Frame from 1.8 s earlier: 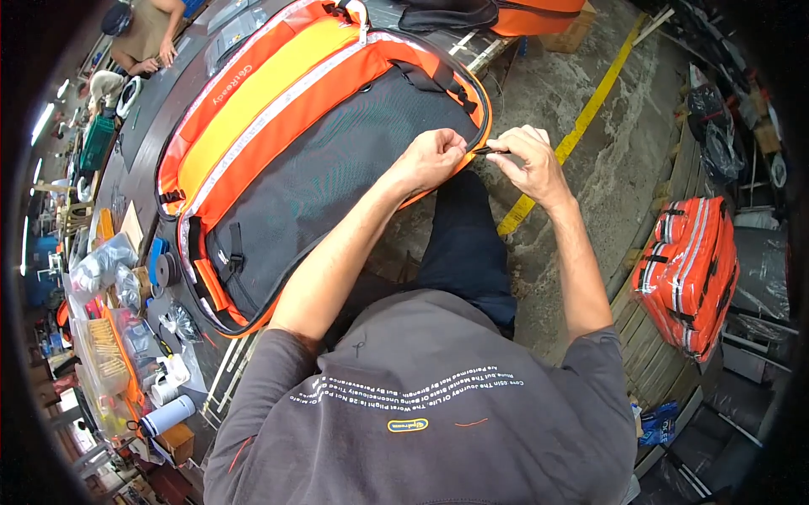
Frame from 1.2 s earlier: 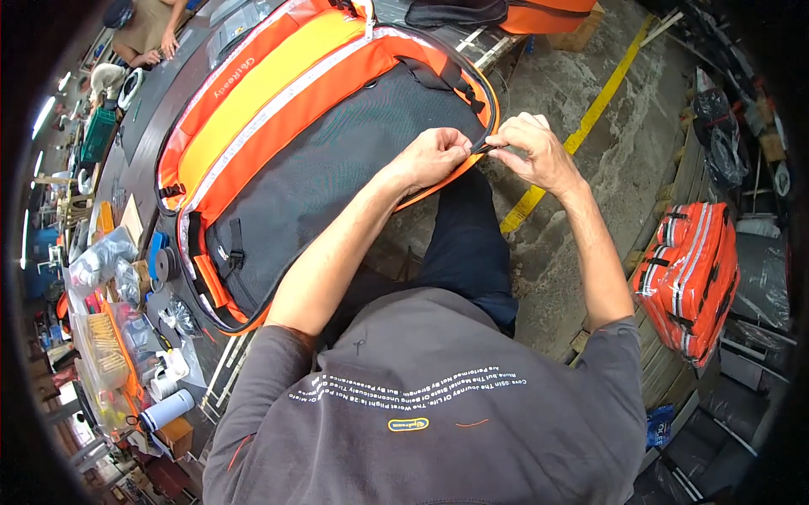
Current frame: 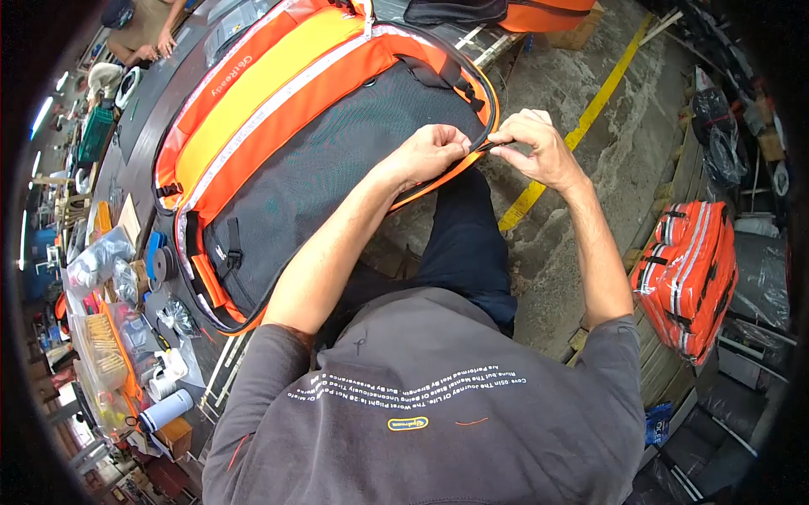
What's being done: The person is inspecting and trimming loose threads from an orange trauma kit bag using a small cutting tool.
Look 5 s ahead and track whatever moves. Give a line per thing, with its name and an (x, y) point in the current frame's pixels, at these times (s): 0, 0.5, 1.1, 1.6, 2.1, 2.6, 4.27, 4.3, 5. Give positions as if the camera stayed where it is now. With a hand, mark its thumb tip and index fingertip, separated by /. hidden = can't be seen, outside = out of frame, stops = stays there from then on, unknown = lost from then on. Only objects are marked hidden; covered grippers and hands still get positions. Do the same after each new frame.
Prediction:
small black thread snips: (490, 144) (493, 142) (487, 144) (516, 157) (503, 158) (517, 151) (507, 162) (510, 161) (504, 140)
left hand: (466, 148)/(468, 153) (465, 148)/(468, 153) (467, 148)/(468, 154) (466, 148)/(467, 153) (467, 151)/(467, 155) (482, 157)/(474, 143) (475, 142)/(470, 145) (474, 141)/(470, 144) (473, 132)/(473, 141)

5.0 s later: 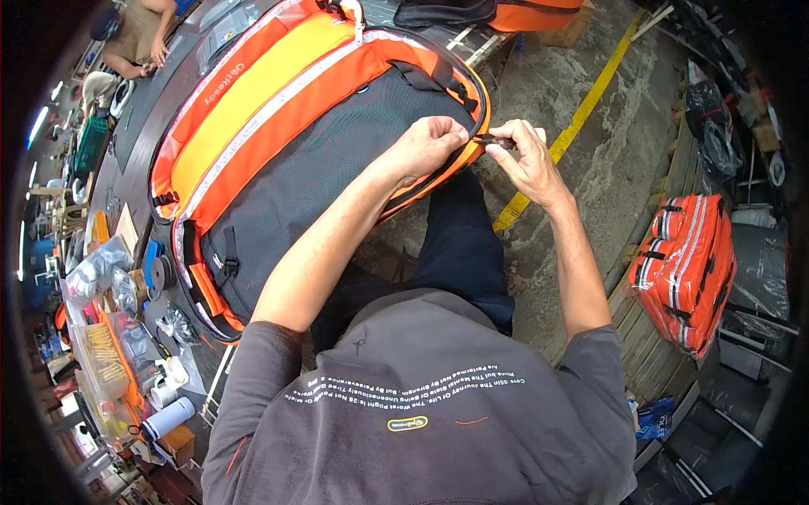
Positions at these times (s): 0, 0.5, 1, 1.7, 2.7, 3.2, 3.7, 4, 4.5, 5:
orange and black trauma kit bag: (312, 157) (312, 157) (312, 158) (305, 161) (269, 181) (282, 185) (297, 169) (304, 162) (296, 178) (297, 187)
small black thread snips: (496, 141) (492, 140) (504, 147) (456, 230) (424, 190) (407, 170) (493, 96) (494, 102) (495, 112) (493, 160)
left hand: (465, 134)/(464, 143) (467, 138)/(466, 146) (464, 138)/(463, 144) (472, 148)/(472, 155) (258, 325)/(257, 319) (313, 335)/(323, 332) (329, 286)/(340, 291) (306, 346)/(304, 349) (338, 209)/(343, 203) (444, 154)/(445, 158)
right hand: (489, 149)/(494, 133) (490, 149)/(492, 133) (487, 156)/(497, 142) (438, 217)/(451, 223) (455, 118)/(455, 110) (402, 165)/(390, 171) (466, 96)/(470, 83) (460, 75)/(461, 59) (466, 115)/(462, 119) (466, 155)/(460, 160)

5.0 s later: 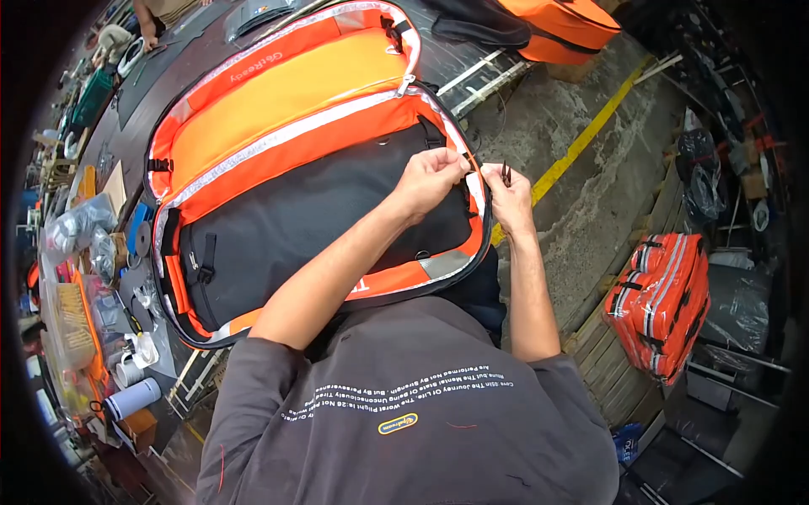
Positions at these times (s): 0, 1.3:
left hand: (466, 161)/(466, 165) (458, 156)/(456, 143)

